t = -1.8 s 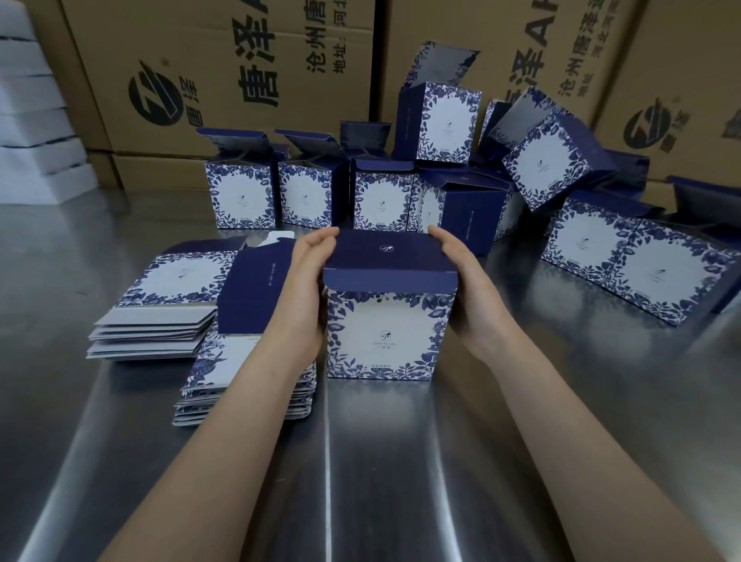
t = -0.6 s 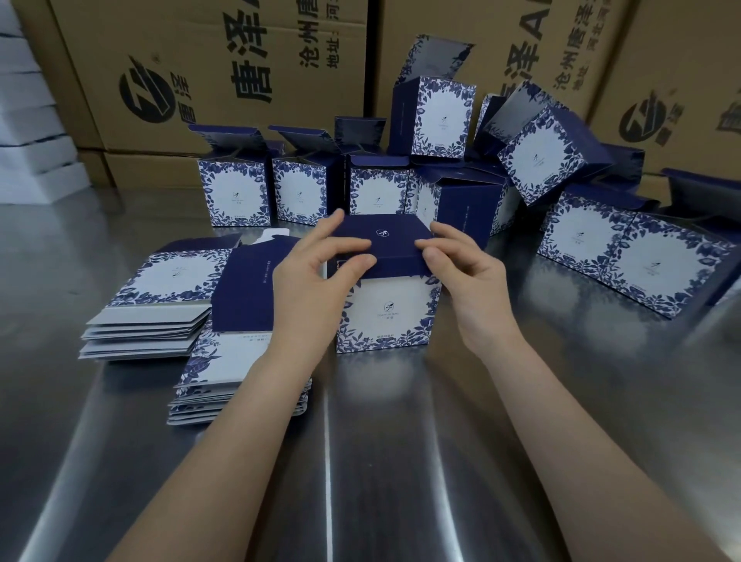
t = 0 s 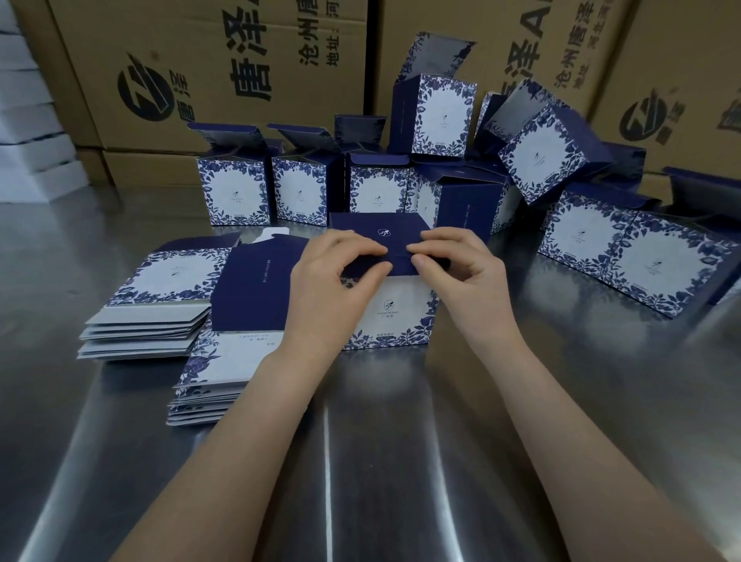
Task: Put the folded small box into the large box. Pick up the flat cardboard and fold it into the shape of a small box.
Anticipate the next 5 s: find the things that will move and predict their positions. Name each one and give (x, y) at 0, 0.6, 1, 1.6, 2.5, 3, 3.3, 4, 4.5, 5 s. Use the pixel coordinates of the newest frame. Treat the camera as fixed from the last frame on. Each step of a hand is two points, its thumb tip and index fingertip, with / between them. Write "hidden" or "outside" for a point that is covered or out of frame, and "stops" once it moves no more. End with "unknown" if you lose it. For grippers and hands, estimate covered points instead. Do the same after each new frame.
navy and white floral small box: (386, 282) (388, 281) (386, 282) (384, 282) (385, 281) (386, 276) (403, 274) (464, 258) (512, 237) (524, 231)
left hand: (379, 263)/(382, 251) (390, 256)/(392, 251) (376, 259)/(378, 248) (363, 259)/(363, 253) (353, 263)/(355, 254) (358, 266)/(361, 244) (361, 274)/(356, 234) (420, 326)/(441, 327) (434, 351)/(449, 355) (410, 306)/(421, 306)
right hand: (413, 260)/(411, 245) (400, 259)/(402, 244) (411, 257)/(412, 242) (420, 257)/(418, 239) (430, 257)/(428, 246) (393, 260)/(385, 238) (370, 271)/(373, 244) (451, 251)/(459, 237) (510, 227)/(517, 220) (529, 237)/(555, 216)

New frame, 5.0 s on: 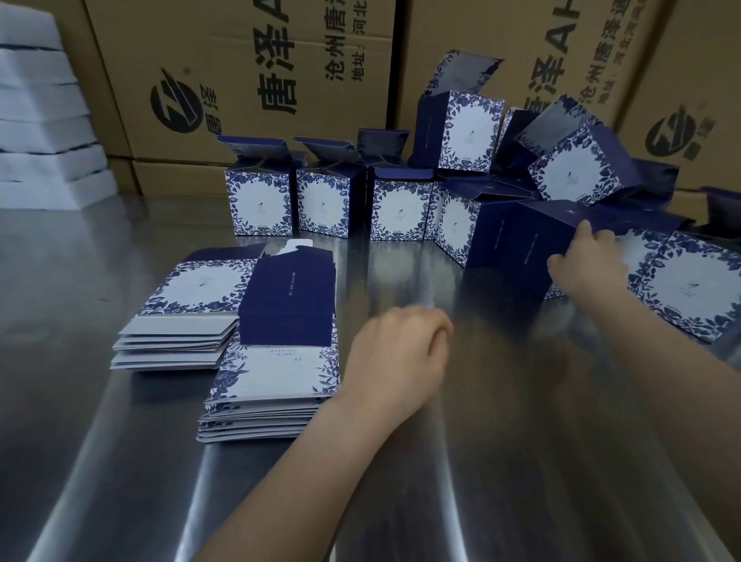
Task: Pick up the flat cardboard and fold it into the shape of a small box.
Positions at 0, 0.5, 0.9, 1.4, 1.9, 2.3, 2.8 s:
navy and white floral small box: (553, 249) (569, 250) stops
navy and white floral foldable cardboard box blank: (252, 302) (255, 302) (292, 307) (324, 310) (351, 311) (401, 219) (414, 194)
left hand: (442, 326)/(452, 325) (344, 340)/(314, 305) (378, 332)/(354, 300) (408, 320)/(396, 306) (334, 267)/(320, 235) (319, 254)/(289, 233) (372, 252)/(378, 234)
right hand: (559, 255)/(586, 234) (483, 282)/(492, 240) (408, 303)/(401, 305) (392, 335)/(381, 305) (427, 316)/(411, 287) (493, 262)/(496, 231) (490, 257)/(492, 216)

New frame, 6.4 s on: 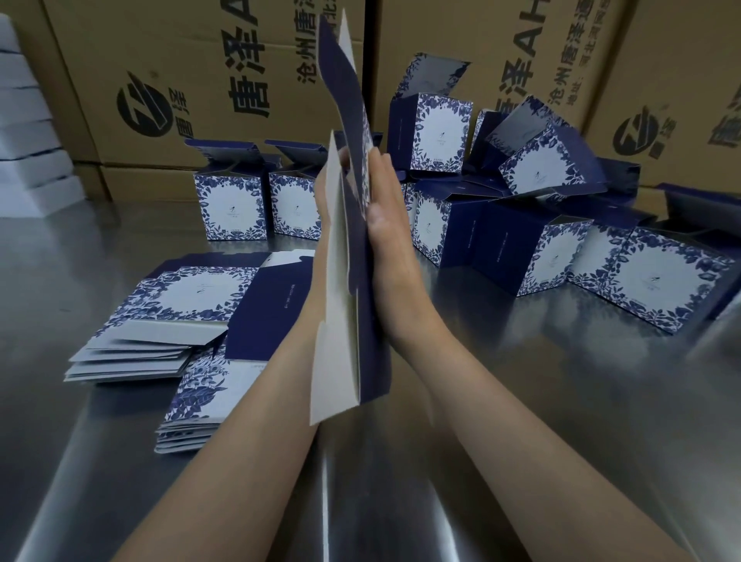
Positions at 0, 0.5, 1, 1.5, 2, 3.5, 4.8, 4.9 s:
navy and white floral foldable cardboard box blank: hidden hidden (377, 244) (382, 239) (396, 231) (401, 246) (404, 259) (397, 263)

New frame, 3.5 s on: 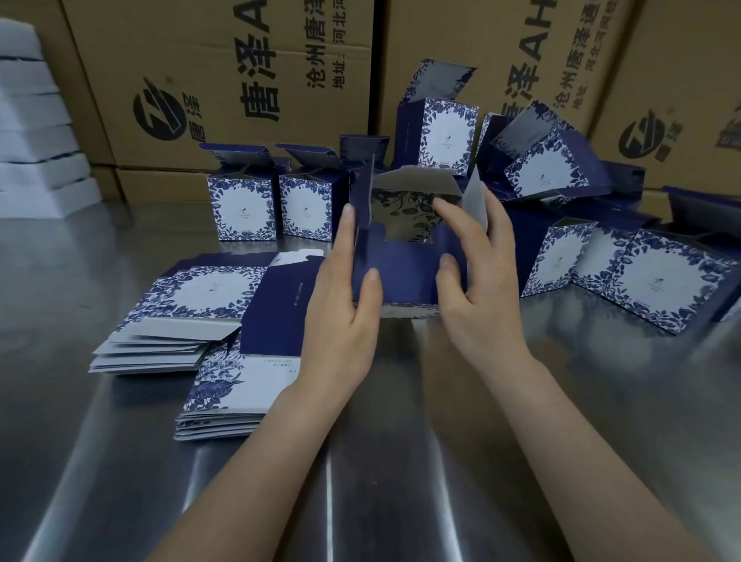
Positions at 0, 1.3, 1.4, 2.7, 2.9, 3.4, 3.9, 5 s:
navy and white floral foldable cardboard box blank: (410, 246) (412, 259) (405, 262) (391, 282) (403, 270) (405, 262) (402, 261) (398, 274)
left hand: (376, 268)/(349, 198) (364, 257)/(344, 223) (353, 254)/(341, 226) (333, 237)/(336, 231) (348, 245)/(341, 216) (353, 261)/(341, 216) (345, 274)/(341, 221) (377, 275)/(355, 214)
right hand: (446, 257)/(438, 202) (450, 243)/(455, 211) (446, 246)/(454, 213) (448, 245)/(437, 229) (459, 248)/(456, 219) (453, 251)/(454, 215) (446, 266)/(453, 211) (408, 284)/(437, 207)

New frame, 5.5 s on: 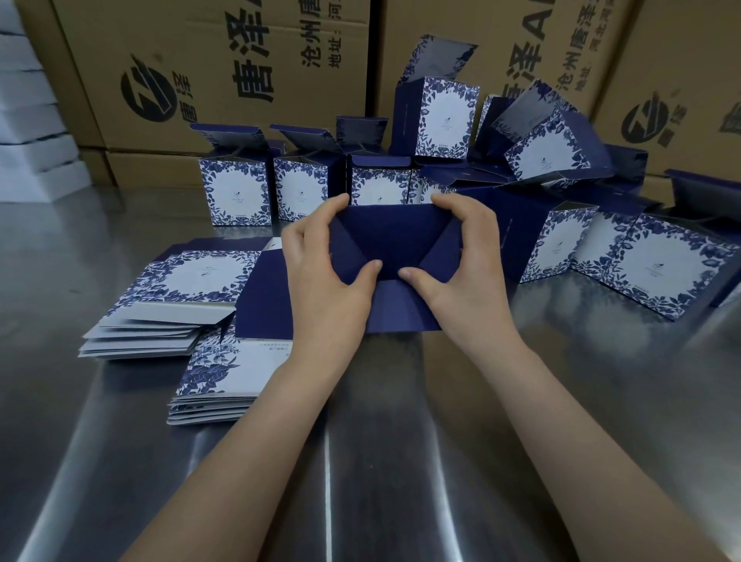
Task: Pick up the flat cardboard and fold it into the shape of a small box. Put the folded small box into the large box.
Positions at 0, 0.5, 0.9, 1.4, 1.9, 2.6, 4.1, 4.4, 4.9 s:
navy and white floral foldable cardboard box blank: (395, 265) (394, 264) (401, 257) (414, 222) (353, 202) (368, 202) (406, 229) (418, 228) (418, 227)
left hand: (377, 262)/(345, 196) (376, 262)/(346, 191) (380, 259)/(337, 189) (332, 223)/(331, 228) (312, 208)/(324, 210) (401, 268)/(345, 218) (353, 285)/(348, 241) (363, 273)/(358, 243) (359, 270)/(351, 241)
right hand: (404, 272)/(434, 204) (403, 271)/(433, 205) (442, 239)/(450, 200) (482, 223)/(505, 192) (468, 218)/(468, 193) (395, 252)/(427, 189) (397, 269)/(385, 242) (383, 266)/(392, 242) (395, 265)/(388, 254)

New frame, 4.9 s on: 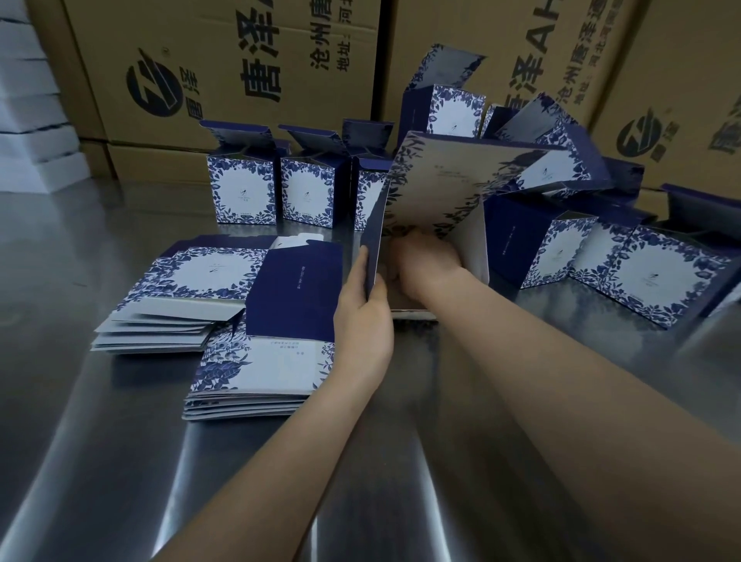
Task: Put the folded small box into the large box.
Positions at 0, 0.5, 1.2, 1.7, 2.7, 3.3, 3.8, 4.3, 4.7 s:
navy and white floral foldable cardboard box blank: (428, 232) (434, 234) (434, 235) (426, 237) (415, 246) (415, 244) (405, 235) (414, 242) (423, 241)
left hand: (372, 272)/(363, 243) (380, 274)/(365, 238) (377, 277)/(367, 239) (369, 287)/(364, 243) (358, 291)/(357, 249) (357, 286)/(349, 244) (351, 275)/(344, 244) (390, 249)/(354, 198) (399, 239)/(379, 201)
right hand: (404, 268)/(397, 257) (388, 268)/(381, 260) (390, 282)/(390, 288) (378, 290)/(388, 284) (368, 297)/(370, 302) (358, 290)/(361, 297) (540, 191)/(505, 175) (456, 228)/(464, 202) (446, 236)/(461, 200)

